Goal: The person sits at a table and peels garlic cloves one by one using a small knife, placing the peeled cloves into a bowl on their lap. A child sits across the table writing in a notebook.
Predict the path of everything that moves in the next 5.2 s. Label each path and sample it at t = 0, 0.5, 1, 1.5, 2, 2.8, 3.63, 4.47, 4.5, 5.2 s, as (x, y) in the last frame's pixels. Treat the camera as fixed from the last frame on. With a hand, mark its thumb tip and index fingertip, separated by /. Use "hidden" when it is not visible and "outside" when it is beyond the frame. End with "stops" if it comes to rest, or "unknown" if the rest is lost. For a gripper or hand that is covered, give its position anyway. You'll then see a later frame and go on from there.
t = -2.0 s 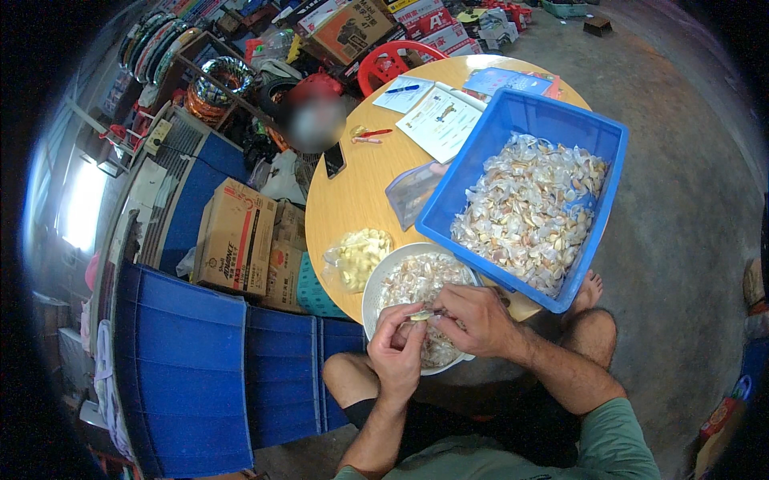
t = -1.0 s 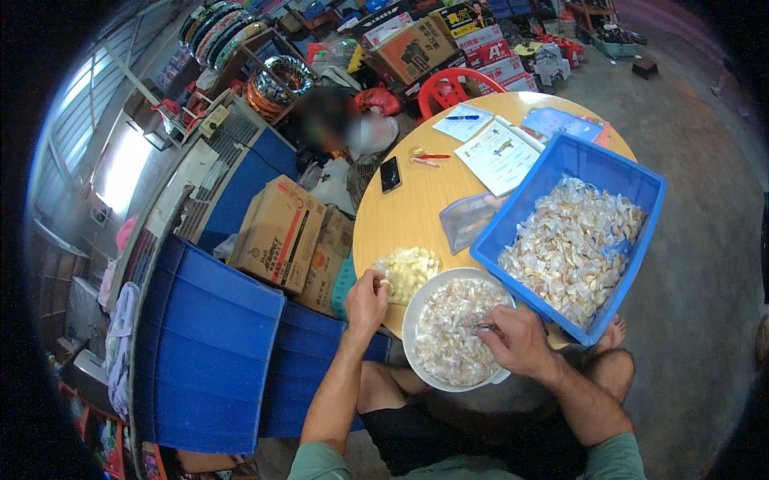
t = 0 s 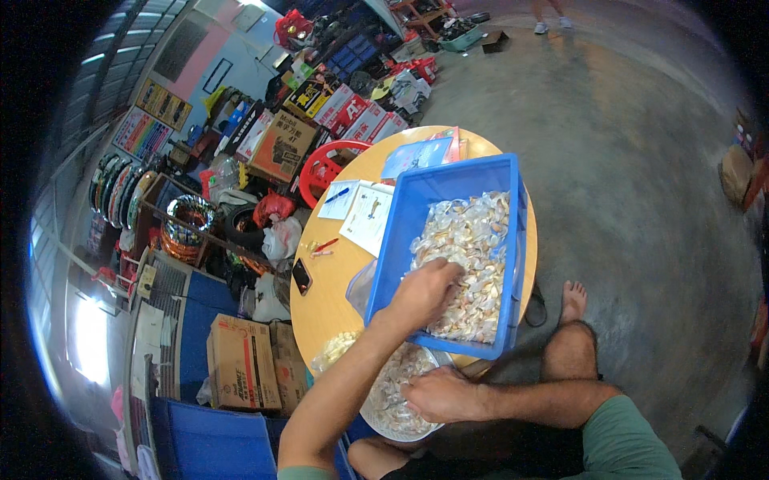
small knife: (405, 384) (402, 375) (398, 364) (340, 392) (333, 376) (327, 404) (406, 371) (423, 385) stops
handful of garlic skins: hidden hidden hidden hidden hidden hidden hidden (480, 237) (477, 234) (423, 210)
left hand: (452, 291)/(458, 275) (451, 242)/(459, 239) (314, 238)/(325, 231) (339, 234)/(344, 232) (340, 225)/(344, 223) (350, 228)/(353, 226) (442, 242)/(432, 223) (485, 243)/(480, 236) (477, 240)/(474, 233) (430, 214)/(426, 198)
right hand: (416, 405)/(417, 394) (431, 407)/(428, 398) (407, 376)/(410, 371) (354, 398)/(347, 389) (347, 387)/(349, 380) (349, 418)/(345, 408) (411, 389)/(412, 380) (426, 394)/(431, 387) (425, 396)/(429, 389) (424, 396)/(423, 388)

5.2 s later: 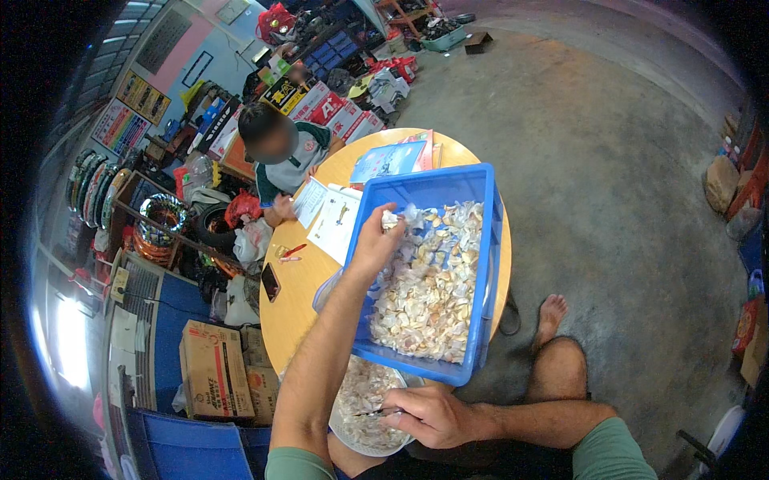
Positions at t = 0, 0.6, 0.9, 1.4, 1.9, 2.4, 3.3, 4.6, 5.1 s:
small knife: (383, 412) (382, 412) (381, 412) (380, 414) (382, 413) (383, 409) (370, 399) (387, 391) (374, 392)
left hand: (399, 224)/(395, 206) (423, 271)/(430, 255) (424, 267)/(429, 254) (431, 269)/(437, 251) (429, 262)/(426, 255) (418, 249)/(415, 247) (349, 404)/(365, 397) (375, 404)/(373, 394) (376, 406)/(377, 399)
right hand: (389, 421)/(387, 412) (388, 422)/(388, 412) (387, 421)/(388, 414) (386, 422)/(387, 415) (389, 422)/(389, 414) (390, 418)/(388, 411) (382, 410)/(386, 404) (377, 400)/(392, 393) (375, 403)/(391, 396)

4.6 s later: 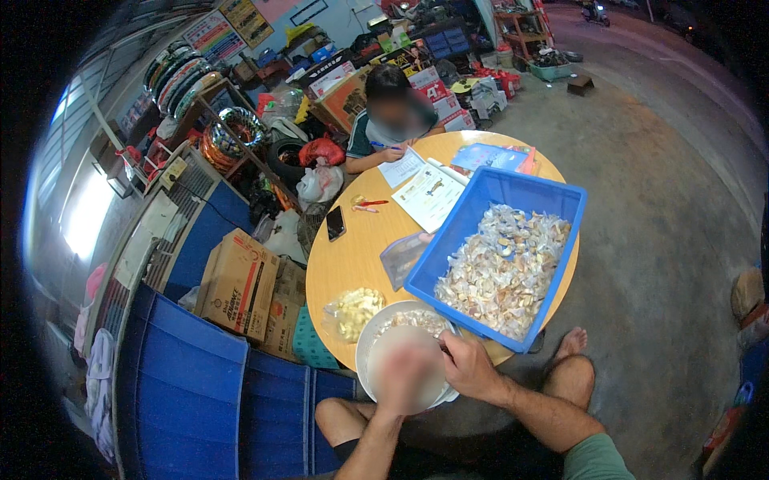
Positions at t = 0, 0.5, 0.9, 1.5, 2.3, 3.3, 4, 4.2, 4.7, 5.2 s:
small knife: (442, 346) (429, 344) (426, 350) (426, 341) (425, 343) (421, 353) (423, 352) (422, 352) (423, 363) (425, 356)
garlic clove: hidden (421, 355) (419, 356) (416, 354) (421, 353) (401, 356) (416, 367) (414, 368) (413, 352) (416, 365)
left hand: (425, 355)/(425, 346) (423, 359)/(425, 353) (419, 360)/(419, 355) (410, 356)/(414, 348) (419, 357)/(419, 351) (393, 352)/(401, 343) (408, 358)/(415, 356) (407, 359)/(415, 356) (405, 351)/(417, 346) (404, 353)/(422, 349)
right hand: (431, 352)/(444, 350) (428, 354)/(443, 352) (427, 357)/(438, 355) (430, 351)/(441, 349) (427, 352)/(441, 352) (424, 361)/(433, 359) (424, 360)/(437, 353) (426, 361)/(438, 353) (424, 370)/(433, 361) (422, 363)/(428, 355)

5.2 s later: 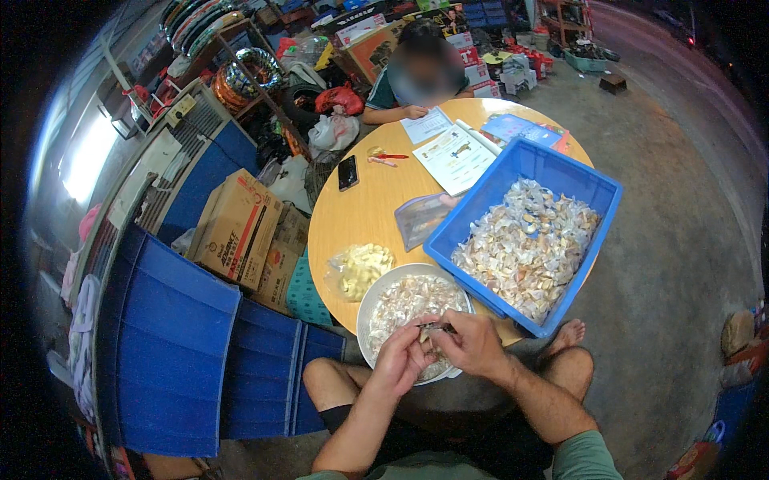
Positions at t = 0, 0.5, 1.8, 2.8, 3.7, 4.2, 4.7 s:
small knife: (437, 326) (443, 318) (438, 313) (441, 311) (441, 306) (438, 311) (431, 330)
left hand: (413, 320)/(433, 318) (425, 335)/(428, 325) (430, 335)/(433, 325) (431, 330)/(431, 318) (415, 328)/(419, 322) (416, 330)/(422, 325) (419, 335)/(426, 332)
right hand: (434, 334)/(440, 326) (440, 327)/(452, 326) (441, 324)/(454, 324) (442, 324)/(451, 322) (449, 321)/(455, 314) (441, 327)/(448, 317) (433, 344)/(444, 330)

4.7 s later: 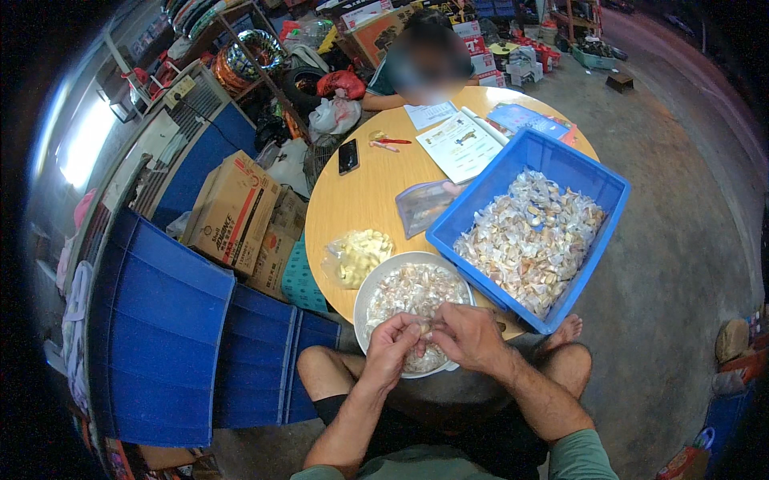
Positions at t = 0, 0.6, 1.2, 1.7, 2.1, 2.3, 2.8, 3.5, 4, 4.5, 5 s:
small knife: (430, 322) (426, 326) (426, 344) (435, 313) (435, 312) (434, 311) (435, 315) stops
garlic clove: (424, 329) (421, 330) (411, 313) (413, 315) (419, 316) (419, 316) (424, 319) (424, 323) stops
left hand: (418, 327)/(426, 323) (419, 329)/(426, 323) (405, 312)/(418, 308) (405, 315)/(415, 306) (411, 315)/(417, 306) (412, 315)/(417, 307) (420, 323)/(421, 310) (421, 325)/(424, 310) (419, 326)/(425, 316) stops
right hand: (432, 336)/(444, 322) (431, 336)/(447, 326) (426, 349)/(431, 337) (437, 324)/(445, 316) (431, 325)/(444, 316) (433, 324)/(445, 316) (433, 327)/(443, 316) (435, 329)/(444, 322) stops

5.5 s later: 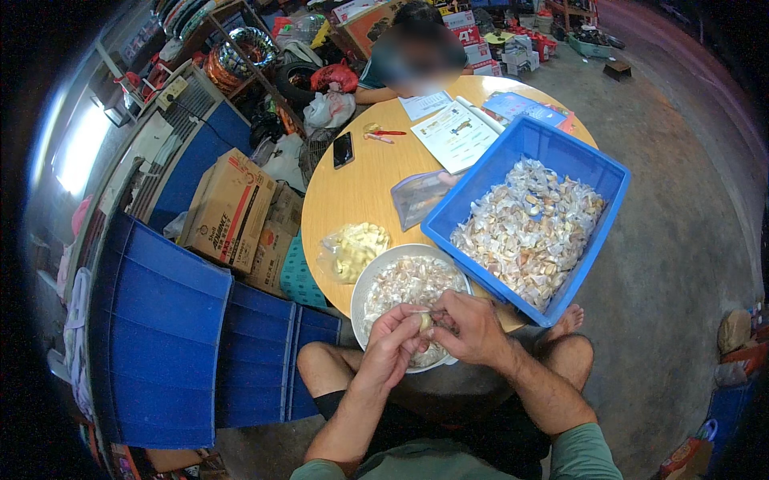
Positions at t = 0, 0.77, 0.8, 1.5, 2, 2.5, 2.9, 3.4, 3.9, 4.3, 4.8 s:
small knife: (428, 311) (423, 315) (423, 316) (419, 328) (417, 328) (423, 339) (428, 309) (425, 327) (418, 322) (424, 327) (417, 323)
right hand: (431, 330)/(444, 315) (432, 330)/(447, 319) (432, 331)/(446, 319) (431, 335)/(442, 323) (430, 335)/(442, 323) (431, 339)/(439, 330) (433, 325)/(445, 314) (431, 332)/(441, 319) stops

